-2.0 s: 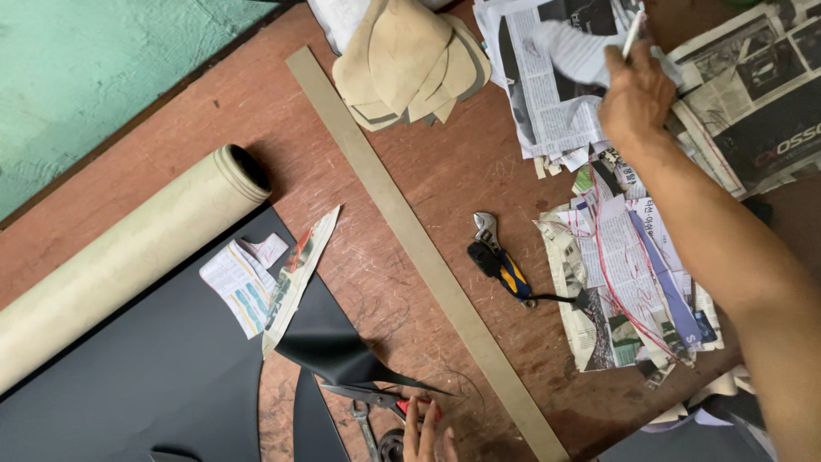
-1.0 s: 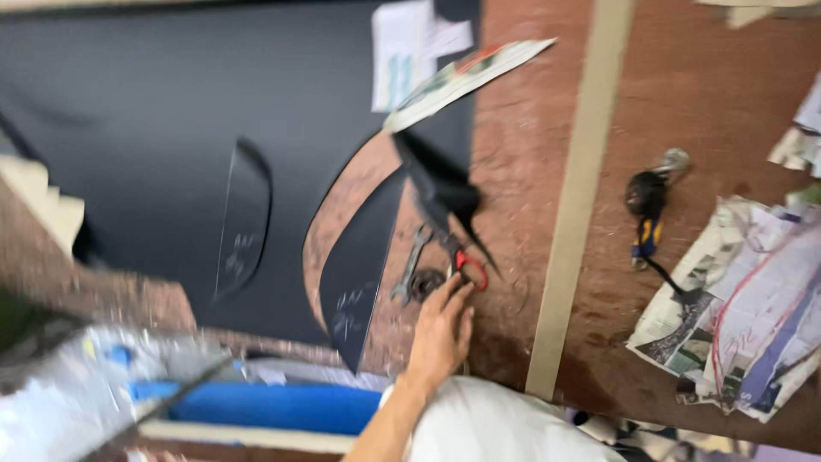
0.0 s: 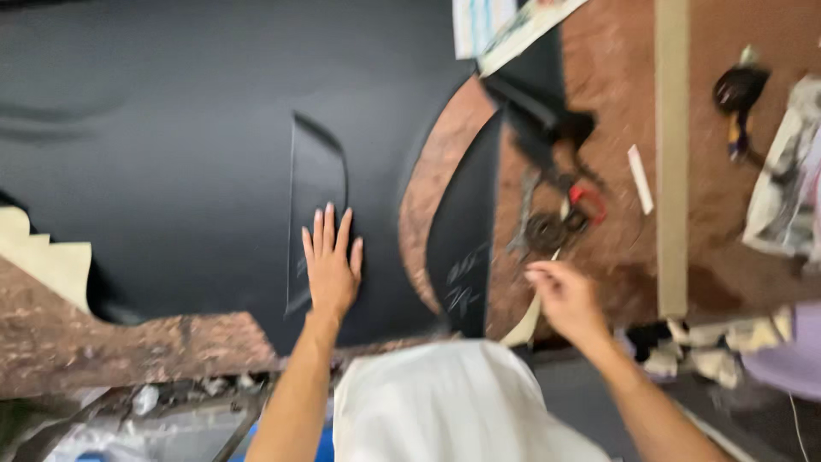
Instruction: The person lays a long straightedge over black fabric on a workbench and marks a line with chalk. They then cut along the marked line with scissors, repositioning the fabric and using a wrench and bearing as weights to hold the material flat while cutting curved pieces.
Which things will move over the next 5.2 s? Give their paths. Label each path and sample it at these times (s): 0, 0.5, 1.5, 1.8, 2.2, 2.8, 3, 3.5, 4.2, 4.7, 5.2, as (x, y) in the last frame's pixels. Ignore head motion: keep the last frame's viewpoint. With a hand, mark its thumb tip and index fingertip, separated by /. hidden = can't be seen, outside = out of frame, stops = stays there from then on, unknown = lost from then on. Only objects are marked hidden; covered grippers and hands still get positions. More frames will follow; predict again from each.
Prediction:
curved black leather piece marked 34: (317, 205) (208, 194) stops
leaf-shaped black leather piece with cream backing: (462, 231) (469, 223) (355, 173) (352, 182) (363, 181) (370, 198) (371, 194) (377, 189) (376, 203) stops
large black leather sheet: (231, 160) (231, 160) (227, 170) (216, 175) (228, 174) (222, 173) stops
left hand: (360, 240)/(347, 211) (320, 230)/(293, 186) (362, 254)/(373, 256) (352, 247)/(368, 253) (375, 263)/(385, 268) (352, 218)/(349, 219) (350, 197)/(344, 200) (351, 198)/(344, 202) (350, 192)/(343, 200) stops
right hand: (533, 276)/(534, 269) (459, 309)/(494, 261) (416, 230)/(410, 239) (390, 232)/(377, 223) (446, 320)/(446, 323) (415, 300)/(422, 300) (402, 298)/(422, 293) (407, 297)/(419, 292) (416, 298)/(428, 303) stops

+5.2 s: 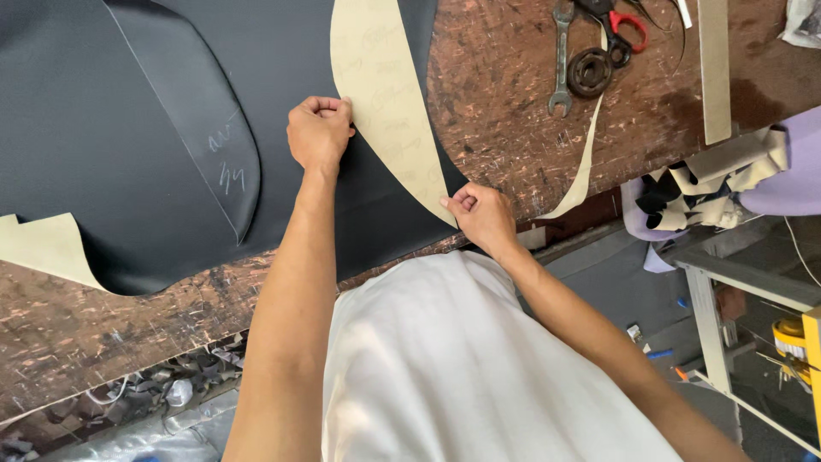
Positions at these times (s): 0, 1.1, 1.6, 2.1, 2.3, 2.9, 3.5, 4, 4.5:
round metal ball bearing: (589, 72) (588, 73) (600, 78) (365, 7) stops
steel open-ended wrench: (561, 60) (561, 60) (561, 60) (561, 60) (561, 60) (556, 70) (408, 134) stops
left hand: (345, 97)/(344, 107) (347, 95)/(345, 107) (361, 98)/(352, 109) (359, 113)/(350, 128) (361, 117)/(352, 132) (393, 151)/(383, 127) (427, 206)/(394, 153) (362, 269)/(360, 255) unknown
right hand: (442, 201)/(457, 204) (552, 82)/(600, 49) (575, 80)/(629, 40) (362, 43)/outside (387, 36)/outside (546, 79)/(566, 69) (428, 126)/(429, 117) (613, 104)/(616, 99) (673, 86)/(672, 82)

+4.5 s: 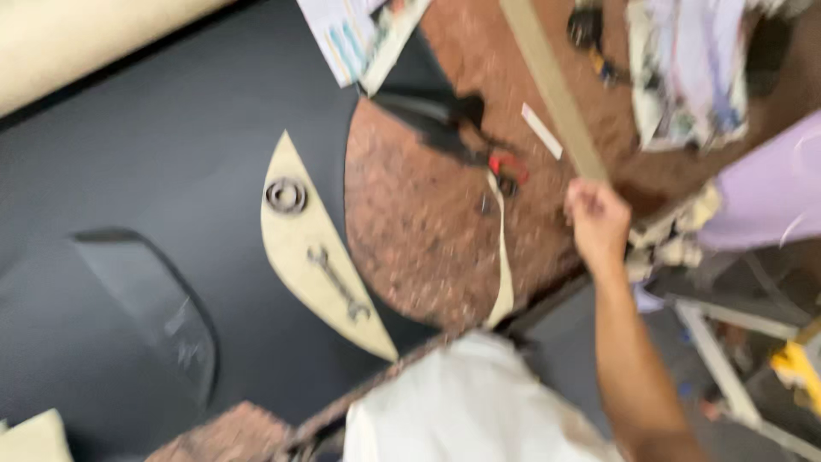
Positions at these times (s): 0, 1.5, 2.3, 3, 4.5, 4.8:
red and black handled scissors: (488, 160) (519, 138) (533, 104) (540, 113) (448, 402) (443, 400)
right hand: (574, 189)/(573, 185) (553, 150)/(539, 131) (551, 120)/(535, 76) (565, 132)/(550, 86) (462, 448)/(458, 429) (449, 440)/(450, 418)

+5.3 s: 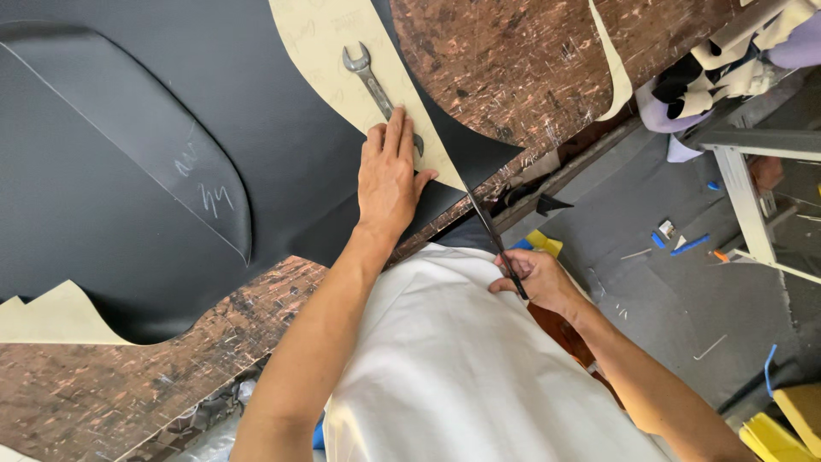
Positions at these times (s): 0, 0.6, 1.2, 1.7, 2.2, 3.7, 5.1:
red and black handled scissors: (498, 246) (497, 247) (492, 240) (489, 229) (480, 215) (462, 178) (453, 156)
right hand: (490, 289)/(495, 270) (485, 289)/(494, 272) (478, 276)/(490, 259) (473, 265)/(486, 250) (467, 254)/(480, 240) (450, 219)/(456, 204) (441, 198)/(452, 187)

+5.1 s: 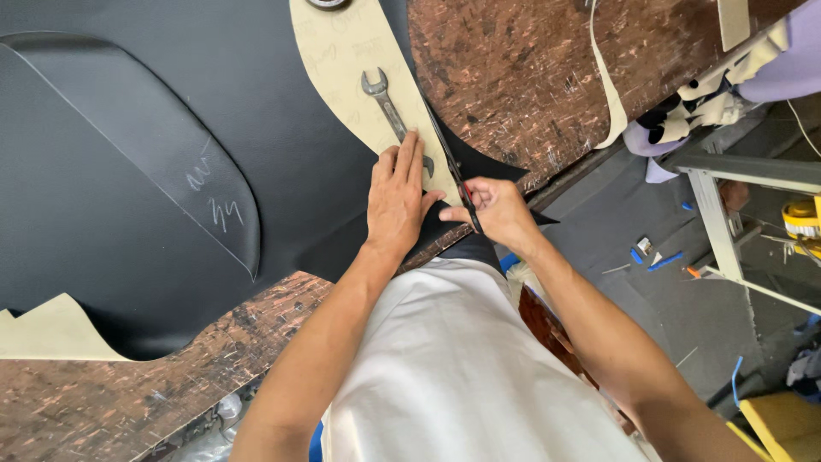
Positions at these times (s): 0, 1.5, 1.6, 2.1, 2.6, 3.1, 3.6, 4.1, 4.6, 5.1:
red and black handled scissors: (455, 175) (445, 156) (446, 156) (443, 152) (444, 145) (437, 123) (425, 102) (417, 80) (408, 64) (400, 47)
left hand: (438, 199)/(417, 140) (410, 186)/(413, 143) (379, 150)/(385, 115) outside outside outside outside (356, 1)/outside stops
right hand: (443, 216)/(453, 204) (429, 188)/(441, 179) (429, 190)/(438, 178) (426, 188)/(436, 176) (427, 182)/(439, 173) (420, 163)/(428, 152) (406, 140)/(415, 129) (396, 119)/(405, 109) (386, 99)/(396, 92) (378, 81)/(388, 72)

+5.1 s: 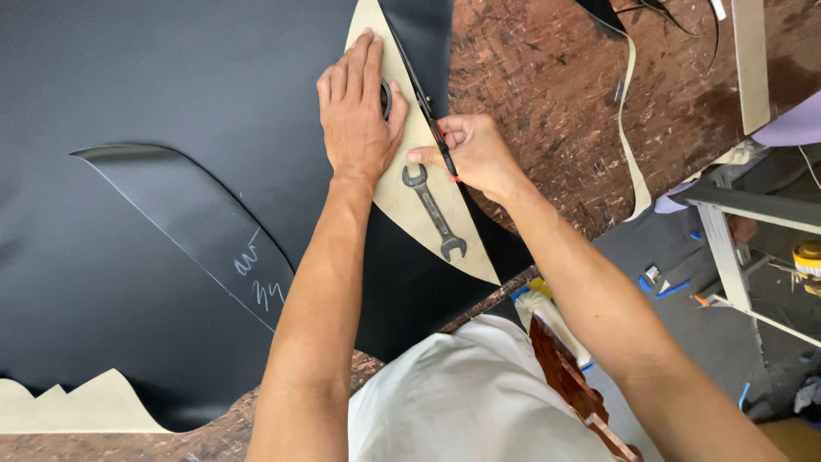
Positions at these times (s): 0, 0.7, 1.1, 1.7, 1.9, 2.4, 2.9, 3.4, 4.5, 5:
red and black handled scissors: (432, 124) (424, 109) (420, 98) (531, 278) (567, 250) (531, 289) (551, 288) (552, 280) stops
black leather offcut with triangular end: hidden hidden hidden (515, 250) (554, 129) (597, 145) stops
left hand: (392, 85)/(374, 38) (391, 87)/(375, 41) (389, 86)/(375, 43) (382, 120)/(362, 50) (378, 108)/(357, 36) (397, 154)/(359, 118) (435, 225)/(419, 198) (481, 291)/(477, 258) (465, 280)/(477, 254) (467, 278)/(478, 253)
right hand: (411, 157)/(419, 145) (396, 137)/(413, 129) (396, 131)/(410, 123) (528, 312)/(529, 296) (543, 278)/(548, 268) (527, 322)/(533, 305) (566, 327)/(563, 308) (573, 314)/(564, 298) (568, 316)/(561, 296) (561, 318)/(557, 298)

